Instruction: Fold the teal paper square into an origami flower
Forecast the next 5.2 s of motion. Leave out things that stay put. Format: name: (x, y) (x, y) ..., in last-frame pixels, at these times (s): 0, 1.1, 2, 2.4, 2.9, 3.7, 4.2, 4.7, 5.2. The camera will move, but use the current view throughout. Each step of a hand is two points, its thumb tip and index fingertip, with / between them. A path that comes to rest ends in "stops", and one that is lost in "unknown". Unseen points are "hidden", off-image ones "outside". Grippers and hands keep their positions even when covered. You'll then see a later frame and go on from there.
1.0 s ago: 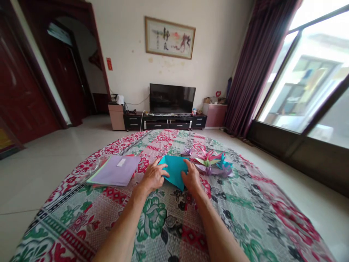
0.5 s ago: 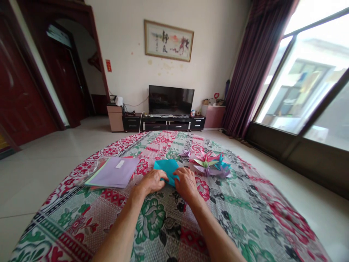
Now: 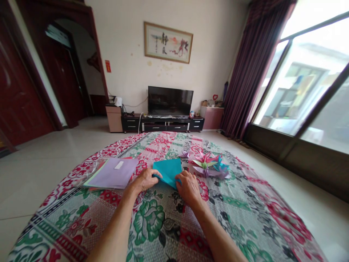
left hand: (156, 180)/(161, 178) (157, 170)/(162, 164) (160, 169)/(162, 168) (161, 169)/(163, 166) (161, 166)/(161, 161) (162, 165)/(165, 156) (166, 166)/(168, 169) (166, 171)/(166, 168) (167, 173)/(167, 168)
right hand: (177, 182)/(175, 180) (181, 181)/(178, 182) (180, 181)/(179, 184) (177, 180)/(177, 181) (176, 181)/(176, 185) (180, 187)/(175, 188) (175, 191)/(170, 189) (178, 190)/(169, 190) (178, 191)/(169, 191)

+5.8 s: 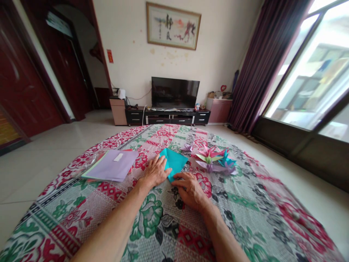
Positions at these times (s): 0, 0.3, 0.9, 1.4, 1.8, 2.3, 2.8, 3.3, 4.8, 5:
left hand: (169, 169)/(168, 160) (169, 169)/(167, 160) (170, 169)/(167, 160) (169, 168)/(166, 159) (167, 166)/(166, 160) (166, 166)/(167, 160) (166, 167)/(166, 160) (169, 170)/(166, 160) (159, 156)/(163, 157) (158, 155)/(162, 156)
right hand: (180, 186)/(169, 186) (180, 186)/(170, 187) (180, 183)/(168, 177) (180, 187)/(168, 181) (180, 187)/(168, 182) (180, 187)/(167, 182) (180, 187)/(167, 182) (178, 188)/(165, 184) stops

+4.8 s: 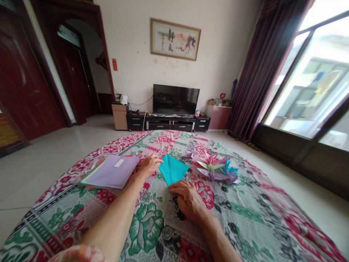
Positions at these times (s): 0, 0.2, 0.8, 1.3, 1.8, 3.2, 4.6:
left hand: (160, 163)/(163, 163) (159, 161)/(162, 163) (155, 158)/(159, 158) (168, 173)/(169, 173) (168, 173)/(170, 171) (173, 177)/(174, 170) (171, 173)/(172, 171)
right hand: (181, 198)/(168, 194) (181, 198)/(168, 194) (181, 199)/(168, 195) (181, 198)/(168, 194) (180, 198)/(167, 193) (178, 177)/(173, 170) (176, 178)/(170, 170)

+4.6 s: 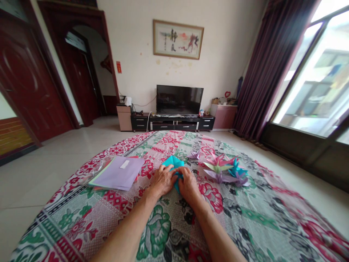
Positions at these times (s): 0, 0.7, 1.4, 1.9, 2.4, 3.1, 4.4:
right hand: (182, 180)/(175, 172) (182, 179)/(176, 176) (182, 180)/(176, 176) (182, 180)/(176, 175) (181, 180)/(174, 175) (181, 180)/(174, 175) (181, 184)/(178, 180)

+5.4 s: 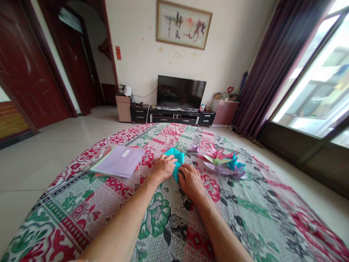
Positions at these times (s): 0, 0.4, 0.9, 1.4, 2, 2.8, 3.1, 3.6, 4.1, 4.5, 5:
left hand: (175, 164)/(178, 162) (177, 165)/(177, 162) (177, 166)/(178, 161) (177, 166)/(178, 161) (177, 166)/(178, 161) (177, 166)/(178, 161) (176, 167)/(172, 150) (175, 166)/(173, 151) (176, 166)/(173, 152) (176, 166)/(177, 161) (176, 166)/(177, 161)
right hand: (180, 174)/(177, 172) (179, 174)/(176, 171) (179, 176)/(175, 177) (179, 179)/(176, 180) (181, 181)/(175, 183) (182, 168)/(181, 159) (180, 168)/(179, 162) (180, 167)/(177, 161) (180, 167)/(176, 162) (180, 167)/(177, 162) (181, 167)/(179, 160)

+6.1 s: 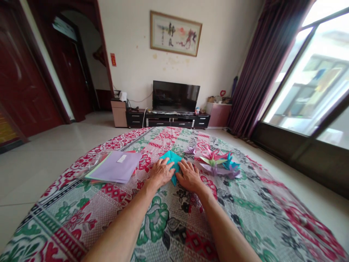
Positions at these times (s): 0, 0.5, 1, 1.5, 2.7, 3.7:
left hand: (173, 169)/(174, 164) (177, 172)/(174, 163) (179, 183)/(173, 163) (179, 184)/(174, 161) (171, 170)/(174, 165) (171, 174)/(175, 167)

